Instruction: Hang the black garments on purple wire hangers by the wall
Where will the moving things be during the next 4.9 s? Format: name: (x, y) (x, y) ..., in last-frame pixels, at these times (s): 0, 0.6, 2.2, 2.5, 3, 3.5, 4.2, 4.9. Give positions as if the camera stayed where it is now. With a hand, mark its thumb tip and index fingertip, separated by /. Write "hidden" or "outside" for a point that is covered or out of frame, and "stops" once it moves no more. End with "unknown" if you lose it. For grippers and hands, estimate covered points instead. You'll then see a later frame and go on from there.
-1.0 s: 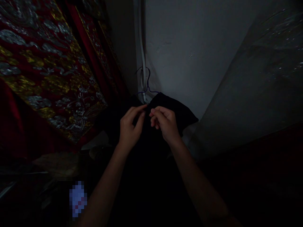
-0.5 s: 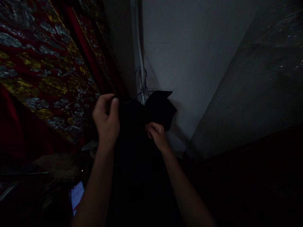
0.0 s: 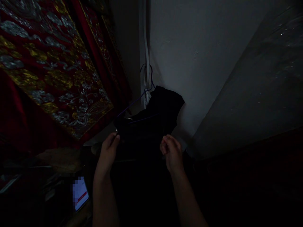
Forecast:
black short-sleeved garment: (144, 151) (152, 168) (143, 155) (150, 149) (160, 145) (152, 141) (155, 156) (143, 170)
purple wire hanger: (148, 94) (148, 94) (148, 94) (148, 94) (150, 90) (148, 90) (132, 106) (124, 127)
left hand: (122, 137)/(121, 138) (148, 139)/(148, 139) (133, 104)/(137, 96) (127, 101)/(132, 100) (121, 104)/(123, 103) (114, 108)/(119, 103) (126, 100)/(137, 100) (116, 125)/(115, 123)
right hand: (163, 136)/(163, 144) (148, 147)/(149, 141) (167, 121)/(163, 123) (184, 106)/(188, 95) unknown

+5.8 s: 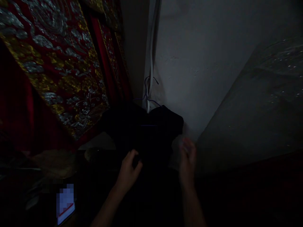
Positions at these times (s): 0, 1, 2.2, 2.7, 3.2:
black short-sleeved garment: (144, 145) (144, 147) (147, 152) (136, 149) hidden
left hand: (141, 159)/(141, 156) (144, 166)/(144, 163) (144, 117)/(146, 111) (113, 110)/(114, 110) unknown
right hand: (178, 142)/(180, 138) (148, 160)/(149, 167) (148, 114)/(152, 121) (142, 138)/(144, 142) (153, 148)/(154, 155)

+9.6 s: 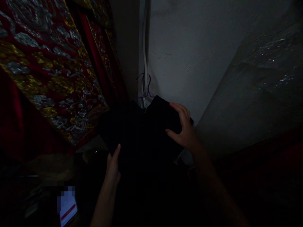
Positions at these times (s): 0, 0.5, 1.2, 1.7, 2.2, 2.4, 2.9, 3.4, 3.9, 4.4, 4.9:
black short-sleeved garment: (143, 145) (134, 147) (142, 144) (141, 142) (144, 148) (142, 149) (139, 154) (148, 177) (154, 172) (142, 167) (145, 163)
left hand: (121, 144)/(118, 144) (116, 152)/(110, 151) (143, 161)/(145, 164) (142, 153)/(143, 154) (149, 115)/(151, 115) (141, 107)/(142, 109) unknown
right hand: (166, 129)/(168, 108) (147, 153)/(147, 161) (144, 158)/(144, 167) (152, 113)/(151, 120) (151, 115)/(150, 121) (148, 123)/(149, 129) (146, 148)/(144, 156) (151, 149)/(149, 146) (162, 123)/(155, 119) (166, 118)/(171, 124) (167, 122)/(170, 129)

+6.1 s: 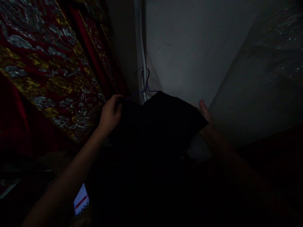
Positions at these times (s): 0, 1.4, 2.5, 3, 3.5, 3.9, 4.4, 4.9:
black short-sleeved garment: (149, 145) (132, 162) (150, 147) (147, 143) stops
purple wire hanger: (147, 93) (120, 110) (146, 97) stops
left hand: (121, 105)/(125, 97) (113, 110)/(113, 106) (141, 141)/(149, 136) (142, 146)/(146, 141) (147, 161)/(143, 151) (149, 163)/(152, 162) (153, 164)/(156, 168) (152, 163)/(153, 165)
right hand: (198, 96)/(182, 107) (176, 111)/(172, 114) (195, 103)/(185, 105) (189, 108)/(179, 108) (148, 157)/(149, 161) (149, 157)/(152, 163) (154, 135)/(155, 141) (154, 152)/(157, 159)

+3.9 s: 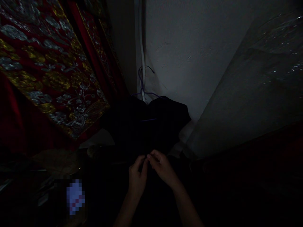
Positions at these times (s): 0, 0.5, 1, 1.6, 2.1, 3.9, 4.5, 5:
black short-sleeved garment: (145, 140) (145, 140) (145, 140) (144, 141) (145, 142) (138, 156) (146, 181) (143, 162)
left hand: (147, 161)/(149, 160) (150, 162)/(153, 166) (149, 161)/(151, 163) (147, 161)/(148, 161) (152, 164)/(156, 165) (100, 142)/(102, 142) (139, 140)/(142, 137) (135, 156)/(136, 156)
right hand: (147, 155)/(150, 161) (153, 133)/(153, 139) (151, 150)/(154, 157) (149, 155)/(151, 161) (153, 160)/(159, 165) (150, 142)/(150, 148) (139, 158)/(135, 160) (156, 119)/(154, 117)

